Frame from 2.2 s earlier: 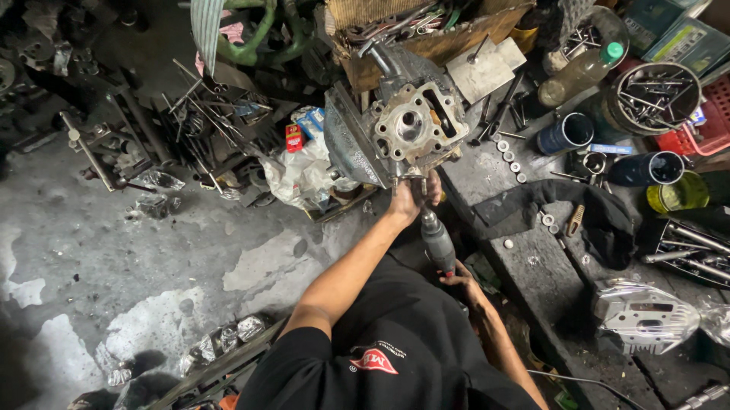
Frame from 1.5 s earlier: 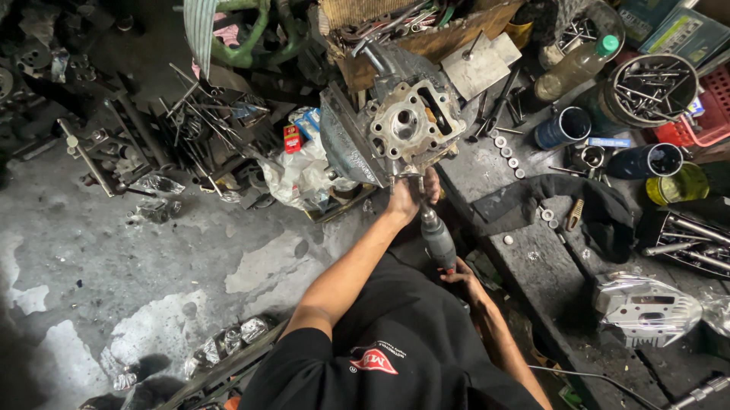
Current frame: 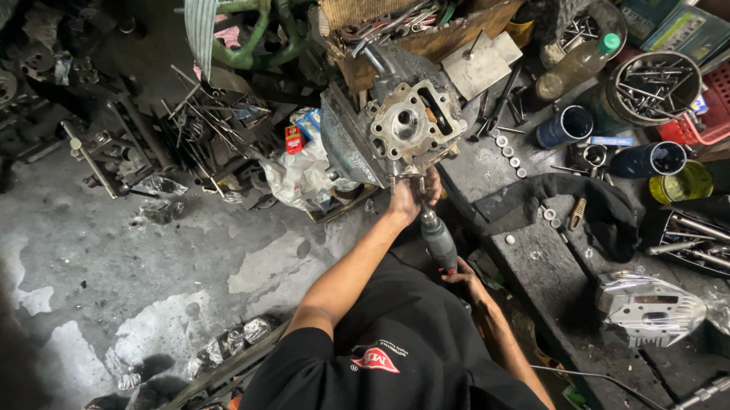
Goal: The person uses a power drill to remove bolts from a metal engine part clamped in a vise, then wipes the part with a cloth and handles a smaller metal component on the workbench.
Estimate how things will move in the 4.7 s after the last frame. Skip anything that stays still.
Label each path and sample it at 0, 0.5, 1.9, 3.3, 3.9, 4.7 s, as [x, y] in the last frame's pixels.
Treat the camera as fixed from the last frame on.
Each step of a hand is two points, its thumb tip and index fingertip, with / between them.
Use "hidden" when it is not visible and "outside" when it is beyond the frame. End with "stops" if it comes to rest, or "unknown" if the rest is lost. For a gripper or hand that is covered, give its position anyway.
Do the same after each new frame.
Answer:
left hand: [413, 164]/[434, 175] [417, 166]/[436, 177] [436, 243]/[426, 218] [433, 240]/[426, 218] [437, 238]/[432, 221] [436, 240]/[429, 226]

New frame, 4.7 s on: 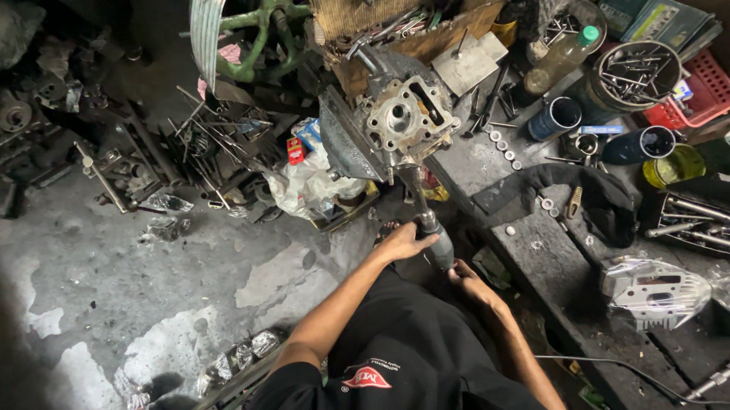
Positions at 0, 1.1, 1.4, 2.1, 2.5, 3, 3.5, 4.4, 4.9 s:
grey corded power drill: [438, 244] [436, 239] [433, 241] [431, 246] [437, 251] [443, 258] [443, 251] [447, 241] [444, 242]
left hand: [438, 237]/[431, 225] [438, 229]/[421, 217] [435, 225]/[420, 209] [431, 234]/[414, 216] [435, 244]/[424, 225] [438, 253]/[426, 227] [438, 243]/[422, 219] [440, 234]/[422, 206] [437, 234]/[420, 208]
right hand: [442, 266]/[438, 257] [443, 262]/[436, 259] [437, 261]/[434, 254] [436, 265]/[429, 257] [444, 274]/[435, 265] [453, 286]/[445, 276] [452, 273]/[445, 261] [458, 263]/[451, 253] [456, 264]/[448, 252]

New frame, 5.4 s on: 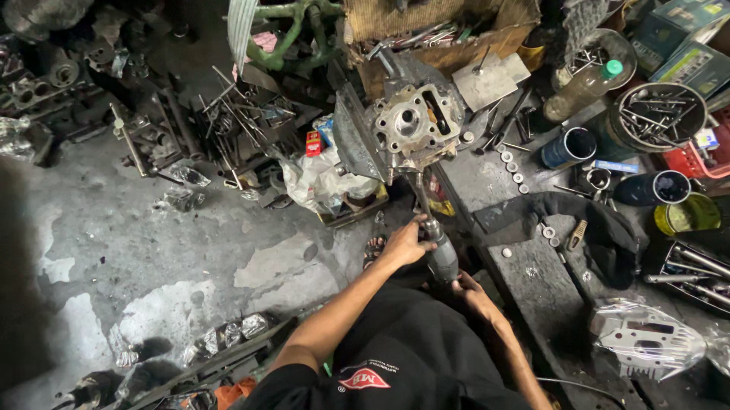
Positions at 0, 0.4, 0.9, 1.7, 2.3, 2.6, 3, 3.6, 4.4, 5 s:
grey corded power drill: [441, 255] [445, 254] [448, 241] [449, 237] [448, 245] [449, 249] [447, 249] [438, 252] stops
left hand: [435, 247]/[423, 215] [441, 243]/[427, 218] [450, 231]/[437, 201] [450, 226]/[439, 201] [448, 231]/[438, 202] [448, 232]/[438, 202] [446, 234]/[436, 206] [441, 240]/[441, 213] [441, 241]/[442, 211] [441, 239]/[440, 217]
right hand: [447, 277]/[444, 263] [449, 276]/[445, 269] [434, 245]/[435, 238] [442, 244]/[443, 236] [439, 251]/[441, 242] [443, 262]/[444, 253] [447, 265]/[444, 259] [446, 261]/[435, 271] [442, 267]/[441, 264] [443, 268]/[440, 268]

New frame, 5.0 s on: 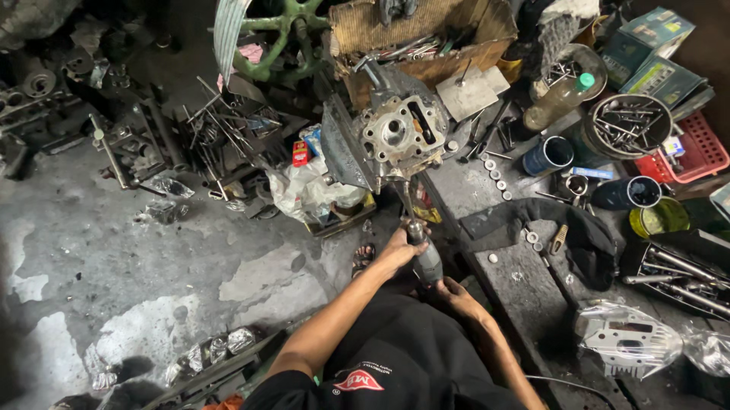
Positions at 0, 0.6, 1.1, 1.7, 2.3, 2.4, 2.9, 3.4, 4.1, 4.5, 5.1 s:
grey corded power drill: [425, 259] [426, 260] [450, 269] [547, 281] [563, 276] stops
left hand: [429, 246]/[427, 224] [422, 246]/[419, 223] [450, 270]/[443, 225] [430, 272]/[433, 268] [416, 202]/[404, 189] [416, 197]/[410, 190] [406, 211]/[419, 208] [427, 194]/[442, 191] [420, 200]/[435, 191] [417, 199]/[429, 188] [408, 210]/[418, 198]
right hand: [432, 275]/[429, 275] [425, 274]/[434, 268] [431, 303]/[439, 287] [504, 300]/[505, 303] [520, 294]/[534, 295] [519, 286]/[531, 289] [426, 238]/[435, 232] [435, 181]/[458, 175] [424, 177]/[451, 167] [417, 182]/[453, 176] [440, 176]/[476, 173]

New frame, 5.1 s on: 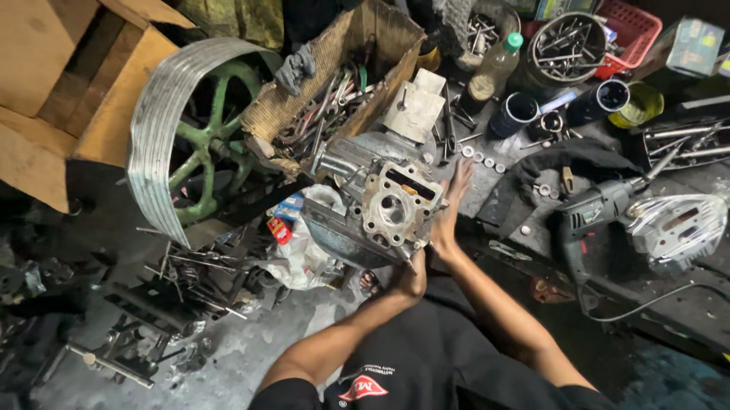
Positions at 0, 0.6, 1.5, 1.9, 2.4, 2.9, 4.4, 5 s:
left hand: [420, 232]/[419, 213] [425, 211]/[425, 192] [430, 220]/[425, 201] [432, 211]/[426, 191] [430, 233]/[424, 214] [434, 224]/[431, 204] [424, 208]/[425, 189] [422, 217]/[425, 198]
right hand: [433, 191]/[460, 167] [418, 212]/[437, 180] [426, 204]/[444, 176] [422, 212]/[439, 181] [427, 192]/[461, 162] [436, 189]/[466, 164] [423, 209]/[449, 174] [435, 187]/[461, 162]

